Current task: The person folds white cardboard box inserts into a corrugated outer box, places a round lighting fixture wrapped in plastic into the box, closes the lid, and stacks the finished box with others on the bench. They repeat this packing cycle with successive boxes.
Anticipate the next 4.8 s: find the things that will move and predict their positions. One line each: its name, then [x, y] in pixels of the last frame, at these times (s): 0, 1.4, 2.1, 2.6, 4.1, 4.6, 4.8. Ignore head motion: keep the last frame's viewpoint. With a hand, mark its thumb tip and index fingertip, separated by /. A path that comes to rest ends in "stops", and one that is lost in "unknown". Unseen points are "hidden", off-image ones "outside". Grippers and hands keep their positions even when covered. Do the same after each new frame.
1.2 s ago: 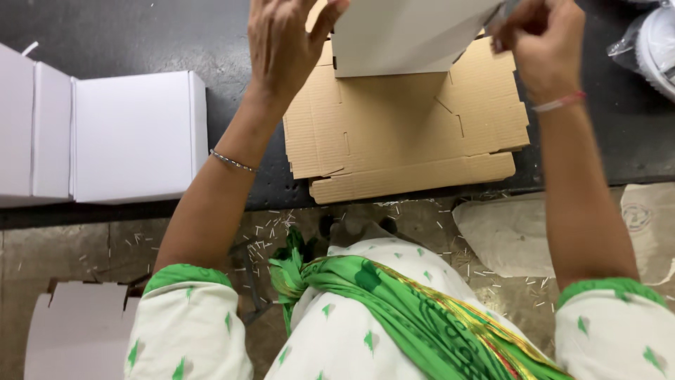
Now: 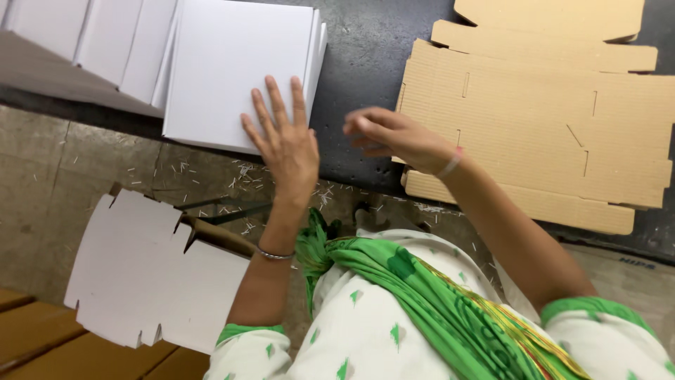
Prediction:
foldable white and brown cardboard box blank: [533, 121] [533, 121] [542, 127] [555, 116] [523, 118] [521, 126] [526, 131]
stack of flat brown cardboard blanks: [533, 127] [533, 127] [535, 131] [545, 134] stops
left hand: [321, 131]/[294, 74] [429, 227]/[431, 226] [404, 127]/[382, 112] [409, 134]/[404, 130] [504, 81]/[505, 47] [507, 29]/[497, 45] [469, 6]/[474, 37]
right hand: [364, 123]/[351, 123] [518, 207]/[516, 203] [648, 166]/[665, 154] [663, 176]/[655, 156] [557, 93]/[601, 75] [609, 55]/[593, 77] [674, 29]/[627, 58]

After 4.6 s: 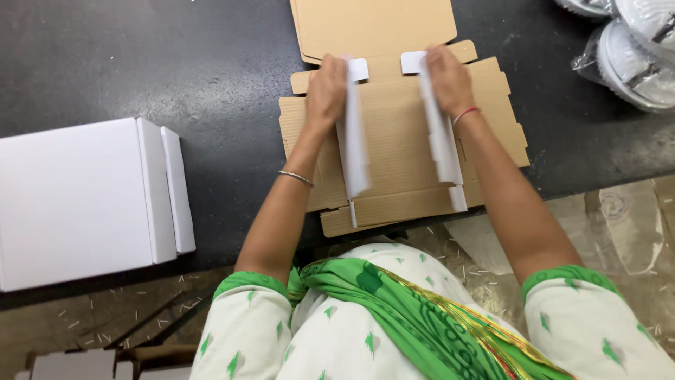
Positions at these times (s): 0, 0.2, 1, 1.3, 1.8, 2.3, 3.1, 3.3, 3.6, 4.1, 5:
foldable white and brown cardboard box blank: [392, 132] [397, 134] [401, 127] [405, 130] [402, 119] [401, 116] [401, 109] [405, 110] [407, 109] [416, 91] [432, 90]
left hand: [343, 58]/[345, 70] [302, 50]/[321, 72] [381, 218]/[377, 191] [371, 184]/[364, 171] [254, 90]/[277, 79] [306, 50]/[326, 64] [323, 63]/[322, 69] [344, 74]/[331, 69] [364, 89]/[330, 68] [362, 108]/[324, 95] [392, 137]/[387, 131]
right hand: [429, 50]/[430, 68] [463, 15]/[445, 47] [441, 220]/[441, 207] [431, 220]/[422, 197] [440, 173]/[427, 170] [440, 175]/[424, 171] [428, 174]/[418, 168] [427, 176]/[406, 166] [422, 174]/[410, 169] [402, 158]/[394, 142] [417, 154]/[426, 145]

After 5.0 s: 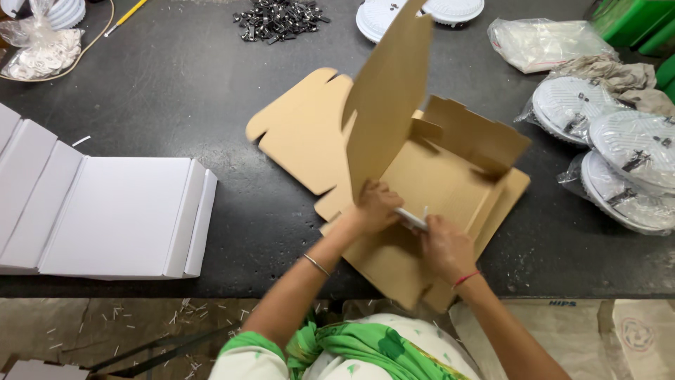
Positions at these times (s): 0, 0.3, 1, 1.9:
foldable white and brown cardboard box blank: [435, 182] [414, 194] [395, 200] [385, 189]
left hand: [397, 216]/[393, 210] [360, 184]/[360, 161] [405, 262]/[386, 248] [389, 242]/[382, 220]
right hand: [416, 235]/[426, 228] [436, 230]/[429, 219] [477, 239]/[459, 226] [440, 210]/[417, 195]

